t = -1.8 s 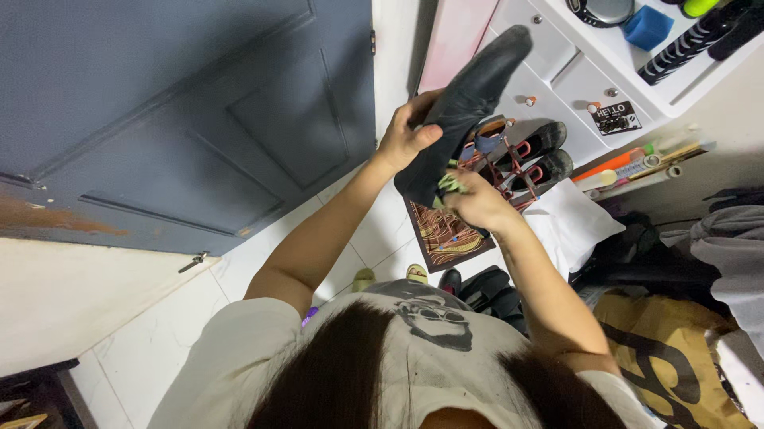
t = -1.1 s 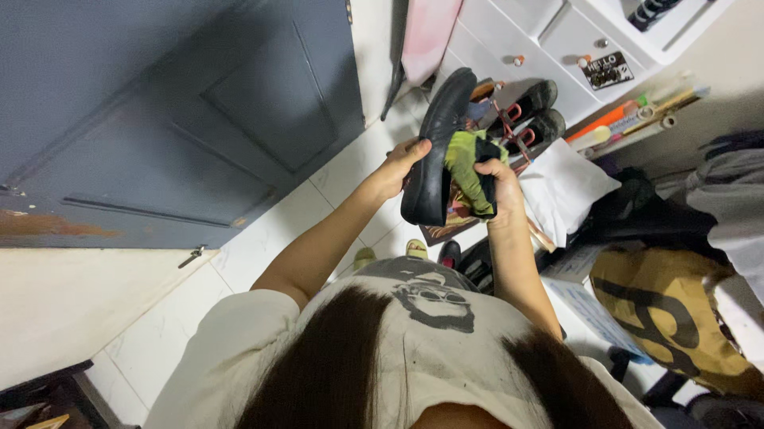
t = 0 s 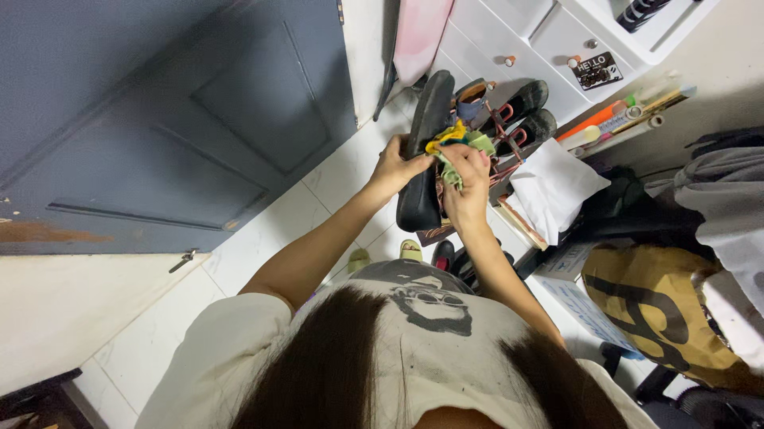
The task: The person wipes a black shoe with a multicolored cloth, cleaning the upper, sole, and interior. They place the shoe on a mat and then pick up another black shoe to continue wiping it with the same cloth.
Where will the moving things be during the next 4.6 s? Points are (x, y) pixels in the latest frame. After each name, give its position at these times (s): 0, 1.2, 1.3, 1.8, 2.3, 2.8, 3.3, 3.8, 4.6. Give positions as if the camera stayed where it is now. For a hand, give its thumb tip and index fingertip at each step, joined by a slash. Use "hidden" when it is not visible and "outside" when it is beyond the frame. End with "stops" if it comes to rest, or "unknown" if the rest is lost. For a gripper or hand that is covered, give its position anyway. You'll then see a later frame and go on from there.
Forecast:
green and yellow multicolored cloth: (460, 153) (485, 149) (485, 150) (499, 130) stops
left hand: (432, 159)/(418, 140) (442, 165)/(419, 137) stops
right hand: (444, 174)/(439, 150) (474, 146)/(477, 126) (472, 147)/(478, 130) (475, 165)/(475, 136) (463, 162)/(466, 141) (464, 160)/(467, 144) (455, 163)/(464, 145) (452, 167)/(458, 151) (458, 168)/(466, 149)

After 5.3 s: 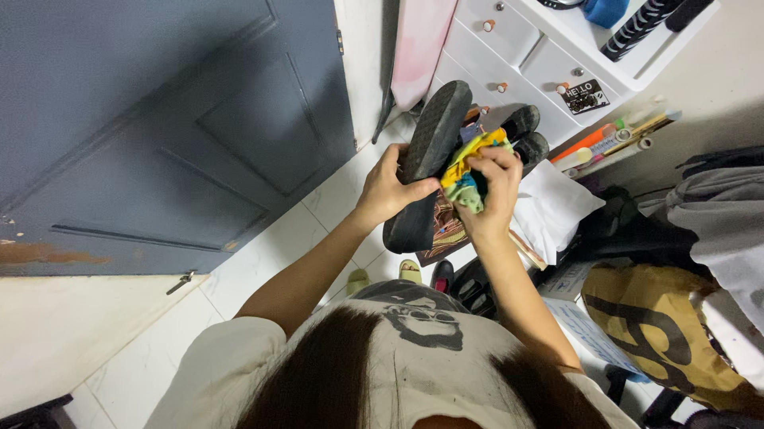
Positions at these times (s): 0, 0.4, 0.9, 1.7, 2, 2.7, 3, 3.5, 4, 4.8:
green and yellow multicolored cloth: (472, 167) (475, 164) (482, 160) (482, 161) (478, 162) (486, 162) (479, 173) (474, 177) (465, 178) (470, 174)
right hand: (447, 187)/(470, 164) (455, 185)/(464, 159) (462, 189)/(465, 164) (455, 186)/(461, 165) (443, 189)/(457, 168) (468, 183)/(472, 159) (453, 196)/(461, 178) (447, 202)/(453, 178) (442, 202)/(447, 178) (454, 200)/(458, 177)

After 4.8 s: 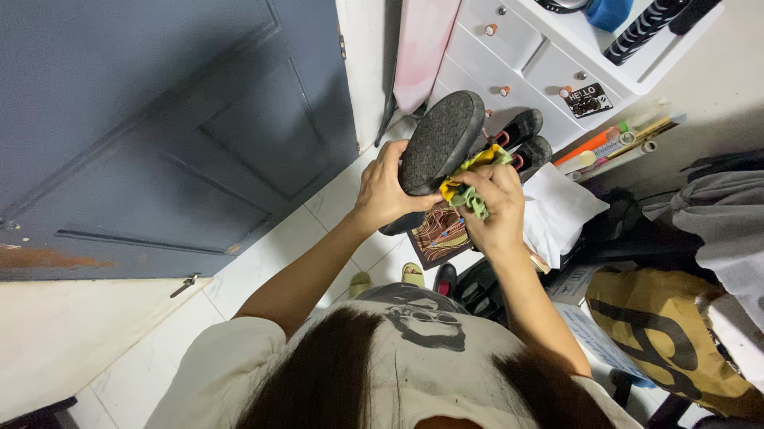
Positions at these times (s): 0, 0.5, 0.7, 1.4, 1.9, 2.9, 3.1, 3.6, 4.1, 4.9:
black flat shoe with pink insole: (431, 161) (432, 164) (427, 167) (430, 169) (427, 171) (422, 172) (409, 160) (417, 150) stops
green and yellow multicolored cloth: (472, 175) (474, 175) (481, 165) (489, 168) (474, 177) (485, 170) (498, 173) (445, 183) (441, 187) (435, 228)
left hand: (438, 198)/(411, 144) (439, 204)/(412, 149) (432, 206)/(411, 154) (432, 206)/(416, 154) (433, 211)/(416, 155) (404, 165)/(423, 157) (371, 144)/(416, 152) (391, 156)/(422, 147) (398, 162)/(425, 148) (376, 132)/(431, 140)
right hand: (456, 201)/(459, 179) (459, 197)/(460, 176) (463, 193)/(468, 170) (466, 189)/(473, 169) (456, 201)/(452, 176) (477, 161)/(480, 146) (494, 159)/(499, 144) (448, 168)/(446, 163) (433, 174)/(429, 164) (431, 235)/(418, 216)

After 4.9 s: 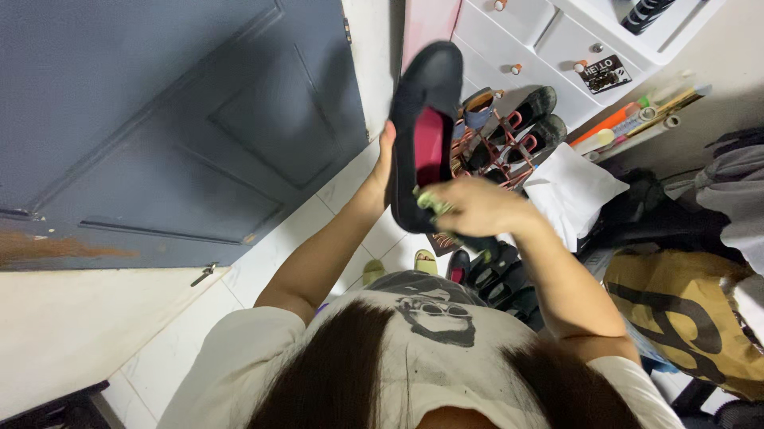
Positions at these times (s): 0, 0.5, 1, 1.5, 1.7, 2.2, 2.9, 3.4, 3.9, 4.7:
black flat shoe with pink insole: (425, 135) (403, 91) (426, 94) (458, 98) (452, 96) (432, 82) (432, 87) (490, 107) (490, 130) (477, 167)
green and yellow multicolored cloth: (444, 214) (520, 177) (480, 183) (468, 184) (461, 180) (485, 165) (431, 162) (455, 183) (497, 193) (528, 213)
left hand: (382, 118)/(438, 125) (336, 87)/(431, 59) (367, 101)/(428, 80) (394, 134)/(433, 96) (386, 147)/(427, 138) (383, 140)/(418, 130) (386, 151)/(414, 135) (427, 156)/(445, 137) (442, 155)/(459, 154) (448, 163)/(480, 183)
right hand: (440, 221)/(427, 203) (525, 177)/(522, 143) (468, 176)/(468, 163) (456, 175)/(459, 170) (447, 184)/(454, 179) (473, 168)/(478, 149) (433, 186)/(424, 171) (448, 193)/(457, 187) (498, 175)/(491, 167) (512, 228)/(522, 204)

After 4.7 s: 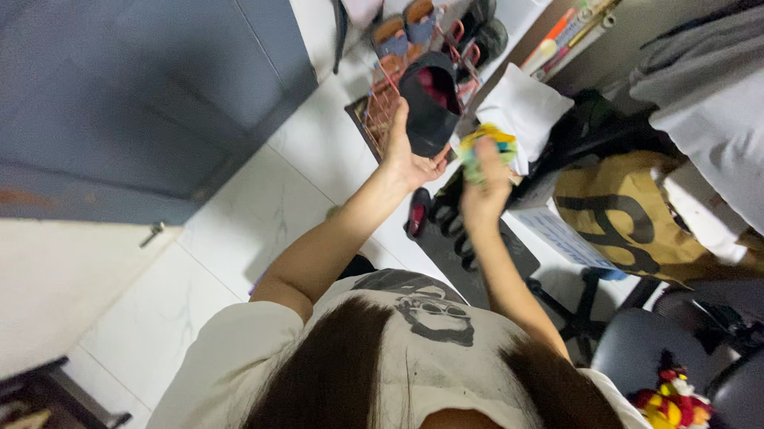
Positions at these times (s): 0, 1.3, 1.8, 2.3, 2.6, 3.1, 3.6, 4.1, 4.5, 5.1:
black flat shoe with pink insole: (431, 102) (476, 92) (487, 129) (445, 170) (434, 180) (421, 185) (410, 183) (398, 184) stops
green and yellow multicolored cloth: (487, 149) (510, 109) (528, 105) (475, 172) (466, 183) (444, 187) (433, 191) (424, 204) (421, 212) (421, 215)
black flat shoe with pink insole: (418, 214) (418, 214) (418, 214) (418, 214) (418, 214) (418, 214) (418, 214) (415, 188) stops
left hand: (399, 101)/(436, 120) (409, 143)/(454, 153) (422, 172)/(464, 189) (412, 209)/(426, 204) (405, 203)/(395, 188) (406, 193)/(402, 188) (400, 188)/(397, 186) (393, 190)/(388, 188) (390, 188)/(391, 186) (387, 186)/(388, 181)
right hand: (471, 166)/(480, 139) (511, 100)/(509, 95) (524, 99)/(532, 92) (451, 179)/(463, 170) (450, 186)/(462, 179) (429, 188)/(438, 186) (425, 191)/(430, 189) (415, 202)/(430, 207) (422, 201)/(425, 207) (418, 207)/(422, 206)

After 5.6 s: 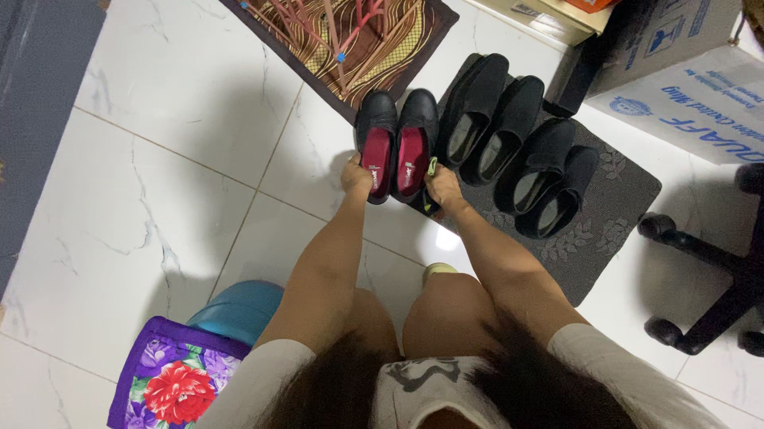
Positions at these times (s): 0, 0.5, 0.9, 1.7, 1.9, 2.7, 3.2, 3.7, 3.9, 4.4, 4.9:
black flat shoe with pink insole: (376, 145) (375, 142) (375, 142) (375, 142) (375, 142) (375, 142) (366, 161) (384, 196) (412, 224) (454, 206) (456, 190)
green and yellow multicolored cloth: (430, 185) (447, 168) (460, 178) (466, 176) (507, 180) (501, 210) (508, 219) (490, 241) (479, 274) (450, 268) (451, 244)
black flat shoe with pink insole: (414, 145) (421, 132) (421, 132) (421, 132) (421, 132) (421, 132) (412, 169) (421, 224) (441, 260) (450, 236) (443, 221)
long black loafer: (473, 114) (473, 114) (470, 99) (471, 103) (471, 110) stops
long black loafer: (505, 130) (505, 130) (503, 118) (507, 114) (507, 123) stops
small black slip-on shoe: (534, 166) (534, 166) (534, 166) (534, 166) (530, 160) (518, 161) (533, 176) (544, 185) stops
small black slip-on shoe: (561, 194) (561, 194) (561, 194) (561, 194) (559, 186) (550, 177) (563, 193) (563, 211) stops
left hand: (364, 156)/(359, 136) (417, 155)/(424, 135) (448, 158)/(457, 152) (437, 161)/(442, 150) (406, 153)/(403, 149) (453, 208)/(459, 189) (383, 189)/(361, 172) (366, 232)/(370, 225) (389, 263)/(396, 252) (421, 215)/(432, 214) (425, 203)/(432, 199)
right hand: (423, 172)/(429, 168) (438, 173)/(458, 158) (457, 169)/(466, 166) (465, 177)/(483, 155) (492, 186)/(515, 172) (499, 194)/(512, 208) (508, 204)/(519, 215) (488, 221)/(494, 225) (460, 263)/(458, 263) (438, 252)/(444, 245) (427, 227)/(435, 224)

